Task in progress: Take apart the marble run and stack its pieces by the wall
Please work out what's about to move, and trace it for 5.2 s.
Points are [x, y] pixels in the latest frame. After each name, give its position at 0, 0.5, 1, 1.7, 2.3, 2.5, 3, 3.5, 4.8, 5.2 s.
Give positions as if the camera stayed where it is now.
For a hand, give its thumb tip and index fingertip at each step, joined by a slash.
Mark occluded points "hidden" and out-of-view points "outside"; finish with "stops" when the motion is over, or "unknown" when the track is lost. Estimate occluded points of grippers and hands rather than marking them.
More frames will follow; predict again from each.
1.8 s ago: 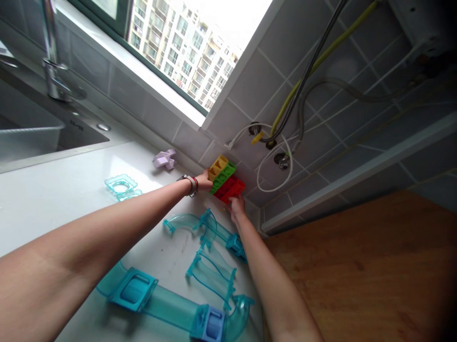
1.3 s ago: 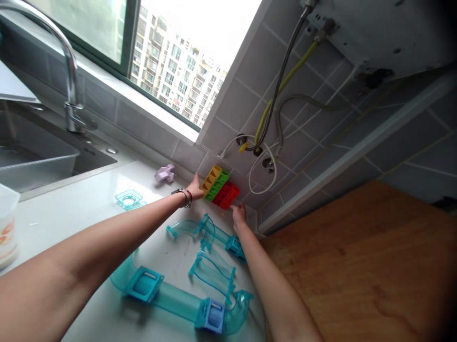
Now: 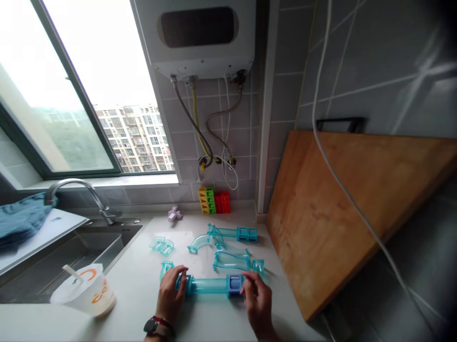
curved clear teal tube: [256, 269] [256, 269] [256, 269] [256, 269] [260, 275] [259, 278] [263, 275] [262, 256] [267, 260] [267, 260]
periwinkle blue cube connector: [235, 284] [235, 284] [235, 284] [237, 284] [236, 286] [237, 289] [226, 282] [230, 293] [228, 297] [228, 299]
straight clear teal tube: [210, 286] [210, 286] [210, 286] [200, 288] [199, 289] [198, 292] [190, 287] [196, 291] [205, 300] [207, 301]
teal cube connector: [186, 285] [186, 285] [186, 285] [186, 285] [183, 285] [181, 289] [174, 283] [178, 286] stops
left hand: [184, 273]/[188, 270] [170, 272]/[177, 268] [211, 286]/[218, 276] [238, 294]/[242, 273] [237, 293]/[241, 276] [237, 296]/[241, 277] [228, 291]/[231, 272] [226, 305]/[231, 276] [217, 309]/[222, 285] [216, 316]/[222, 290]
right hand: [243, 284]/[237, 279] [183, 337]/[171, 335] [218, 304]/[208, 298] [257, 282]/[255, 281] [253, 276]/[250, 278] [253, 278]/[249, 282] [258, 275]/[257, 278] [256, 255]/[265, 245] [227, 305]/[222, 282] unknown

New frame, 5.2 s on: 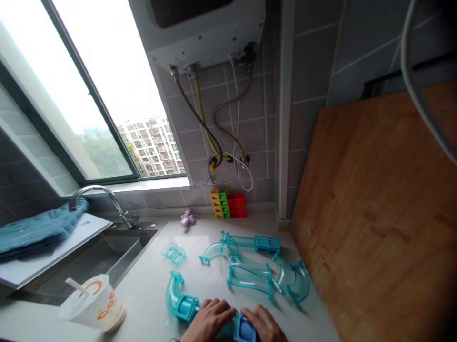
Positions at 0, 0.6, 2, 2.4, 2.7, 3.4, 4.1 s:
periwinkle blue cube connector: [246, 330] [246, 335] [252, 318] [255, 321] [257, 326] outside outside
straight clear teal tube: [223, 323] [222, 331] [220, 326] [219, 326] [219, 326] [219, 326] [210, 319]
teal cube connector: [186, 307] [187, 307] [191, 299] [191, 300] [190, 301] [189, 306] [189, 307]
curved clear teal tube: [174, 291] [176, 289] [183, 281] [186, 276] [186, 276] [170, 280] [165, 284]
left hand: outside/[239, 316] outside/[241, 322] [239, 320]/[248, 319] [221, 295]/[227, 268] [192, 323]/[197, 278] [194, 321]/[190, 284] [191, 318]/[192, 292]

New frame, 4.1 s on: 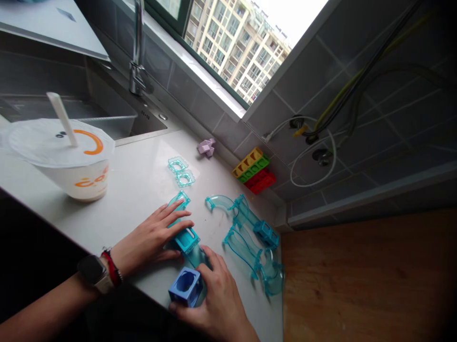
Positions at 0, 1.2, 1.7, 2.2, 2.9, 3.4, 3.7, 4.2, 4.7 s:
periwinkle blue cube connector: [186, 288] [213, 281] [197, 299] [175, 265] [175, 269] [189, 274] [209, 305] [245, 330] [326, 308]
straight clear teal tube: [196, 258] [214, 253] [230, 264] stops
teal cube connector: [186, 238] [186, 236] [186, 235] [186, 235] [184, 238] [192, 241] [205, 251] [234, 274] [292, 280]
curved clear teal tube: [179, 204] [177, 206] [177, 206] [175, 206] [175, 207] [175, 212] [186, 229] [214, 276] [197, 263]
left hand: [181, 247]/[194, 227] [183, 246]/[196, 224] [180, 249]/[195, 219] [178, 250]/[196, 219] [180, 252]/[196, 227] [167, 242]/[196, 224] [197, 242]/[203, 236] [222, 284]/[215, 268] [193, 274]/[207, 263]
right hand: [175, 314]/[188, 278] [204, 294]/[213, 281] [189, 324]/[197, 292] [156, 295]/[175, 255] [167, 299]/[177, 260] [182, 306]/[185, 264] outside/[197, 290] outside/[226, 311] [354, 338]/[278, 285]

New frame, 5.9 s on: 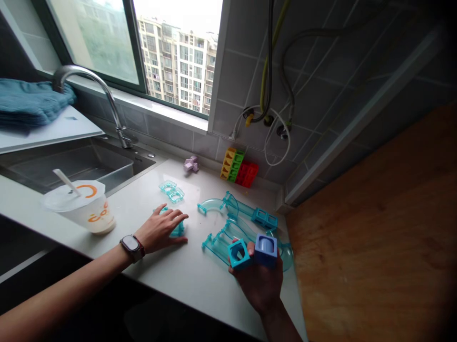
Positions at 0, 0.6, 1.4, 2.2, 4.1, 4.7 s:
periwinkle blue cube connector: [266, 250] [239, 276] [223, 281] [214, 281] hidden hidden
teal cube connector: [239, 254] [218, 275] [184, 252] [162, 248] [214, 213] [218, 206]
left hand: [187, 240]/[189, 219] [213, 313]/[216, 254] [184, 266]/[178, 251] [156, 247]/[165, 239] [217, 207]/[213, 202] [217, 203]/[213, 197]
right hand: [275, 247]/[254, 256] [254, 273]/[229, 273] [233, 280]/[210, 278] [214, 282]/[209, 261] unknown

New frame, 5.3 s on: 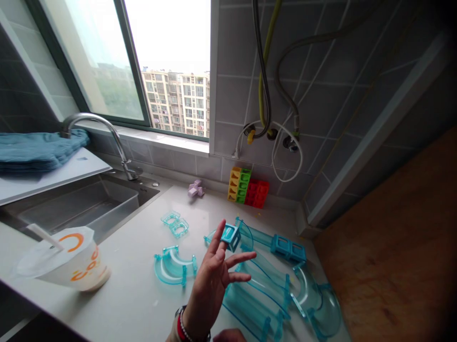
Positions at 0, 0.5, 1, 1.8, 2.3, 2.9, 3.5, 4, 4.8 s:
periwinkle blue cube connector: hidden [290, 319] [307, 299] [314, 287] [307, 287] [269, 310] [229, 278] [212, 285] [221, 285]
teal cube connector: [229, 237] [243, 259] [262, 280] [262, 276] [261, 272] [263, 268] [229, 245] [213, 251] [220, 255]
teal double cube connector: [288, 250] [288, 250] [288, 250] [288, 250] [288, 250] [288, 250] [288, 250] [270, 236] [270, 238]
left hand: [227, 250]/[225, 223] [251, 267]/[242, 242] [259, 281]/[257, 253] [266, 281]/[260, 256] [263, 280]/[260, 256] [277, 308]/[257, 252] [229, 262]/[226, 238] [211, 267]/[212, 241] [221, 267]/[219, 244]

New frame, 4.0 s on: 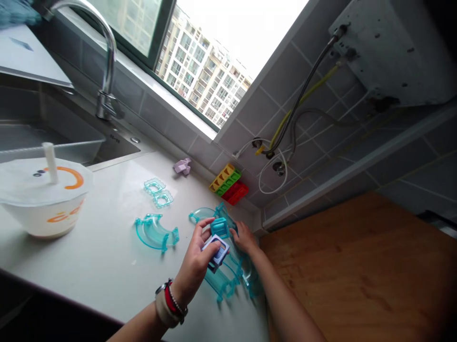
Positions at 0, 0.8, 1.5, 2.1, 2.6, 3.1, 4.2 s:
straight clear teal tube: [224, 214] [224, 214] [224, 214] [224, 214] [224, 214] [221, 220] [225, 223]
right hand: [232, 230]/[232, 223] [231, 229]/[232, 221] [230, 227]/[231, 219] [228, 230]/[231, 219] [231, 231]/[232, 223] [231, 230]/[230, 220] [237, 240]/[240, 221]

